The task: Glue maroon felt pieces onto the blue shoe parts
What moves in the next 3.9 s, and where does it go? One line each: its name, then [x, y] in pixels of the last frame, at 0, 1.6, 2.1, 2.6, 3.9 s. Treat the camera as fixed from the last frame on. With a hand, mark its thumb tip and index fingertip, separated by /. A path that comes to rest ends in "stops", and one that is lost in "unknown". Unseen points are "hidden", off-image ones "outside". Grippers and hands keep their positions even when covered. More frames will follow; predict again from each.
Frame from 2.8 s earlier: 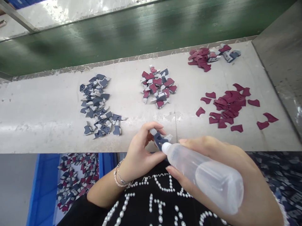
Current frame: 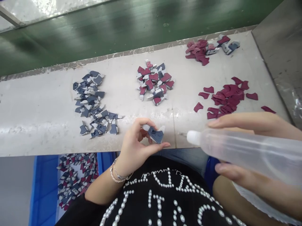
translucent glue bottle: [250, 153] [168, 118] stops
blue and grey shoe part: [155, 134] hidden [155, 141] [163, 147] [161, 141]
maroon felt piece: [204, 95] [195, 104] [194, 122] [175, 162] [163, 145]
right hand: [210, 155]/[208, 127] [193, 107]/[196, 105] [198, 126]/[189, 120] [176, 161]/[171, 147] [166, 141]/[168, 135]

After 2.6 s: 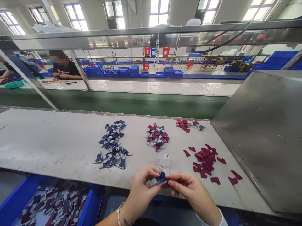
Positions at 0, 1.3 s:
maroon felt piece: [167, 182] [160, 174]
right hand: [167, 181]/[165, 178] [163, 173]/[164, 172]

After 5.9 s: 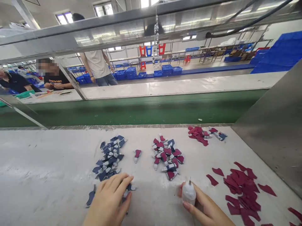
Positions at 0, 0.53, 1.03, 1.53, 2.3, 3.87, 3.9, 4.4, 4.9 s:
translucent glue bottle: [189, 195] [218, 205] [216, 214] outside outside outside outside outside outside
blue and grey shoe part: [129, 187] [161, 181] [175, 195] [179, 215] [180, 221] [179, 220] [179, 220] [180, 220] [181, 223]
left hand: [128, 191]/[131, 179] [160, 172]/[156, 165] [182, 210]/[175, 181] outside/[178, 200] outside/[178, 205] outside/[177, 203] outside/[177, 203] outside/[176, 204] outside/[178, 206]
right hand: [185, 198]/[178, 185] [221, 215]/[200, 191] [199, 216]/[198, 199] [194, 225]/outside outside outside outside outside outside

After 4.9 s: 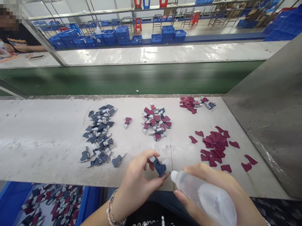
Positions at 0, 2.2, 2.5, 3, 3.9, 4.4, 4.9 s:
translucent glue bottle: [205, 197] [170, 153] stops
blue and grey shoe part: [160, 167] [157, 168] [163, 173] [162, 173] [163, 170] [161, 181] [164, 186]
maroon felt piece: [200, 134] [183, 184] [169, 181] [164, 175] [162, 175] hidden hidden
left hand: [162, 173]/[159, 156] [164, 181]/[155, 168] [165, 180]/[161, 173] [168, 178]/[166, 174] [166, 180]/[163, 172] [166, 187]/[157, 188] [170, 195]/[158, 193]
right hand: [181, 180]/[187, 192] [183, 192]/[176, 180] [171, 179]/[177, 182] [168, 169]/[172, 172] [172, 177]/[162, 167] [166, 185]/[159, 184] [164, 191]/[151, 182]

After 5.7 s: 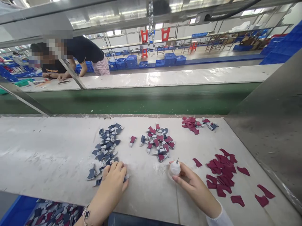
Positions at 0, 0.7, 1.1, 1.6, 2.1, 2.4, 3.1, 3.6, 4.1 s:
translucent glue bottle: [175, 169] [206, 198] [194, 205] [192, 208] [187, 211] [188, 217] [189, 217] [190, 219] [190, 220]
blue and grey shoe part: [126, 178] [164, 184] [162, 188] [163, 189] [161, 188] [161, 187] [161, 188] [161, 188] [158, 185]
left hand: [124, 177]/[125, 176] [166, 196]/[160, 171] [169, 202]/[159, 176] [169, 205]/[159, 177] [168, 204]/[159, 176] [167, 204]/[159, 176] [167, 204]/[159, 174] [165, 204]/[158, 174] [163, 196]/[156, 172]
right hand: [173, 172]/[169, 163] [196, 208]/[189, 186] [175, 200]/[179, 195] [172, 201]/[174, 197] [170, 204]/[173, 203] [171, 209]/[176, 212] [172, 210]/[178, 213] [174, 213]/[184, 220] [173, 215]/[185, 220]

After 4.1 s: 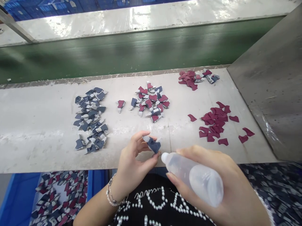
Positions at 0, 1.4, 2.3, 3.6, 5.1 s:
translucent glue bottle: [194, 176] [188, 135] [167, 135] stops
blue and grey shoe part: [153, 144] [137, 136] [139, 140] hidden [160, 155]
maroon felt piece: [192, 117] [192, 117] [191, 118] hidden [166, 161]
left hand: [158, 153]/[150, 133] [146, 141]/[137, 132] [150, 145]/[140, 137] unknown
right hand: [171, 172]/[187, 176] [184, 140]/[189, 130] [191, 121]/[191, 124] unknown

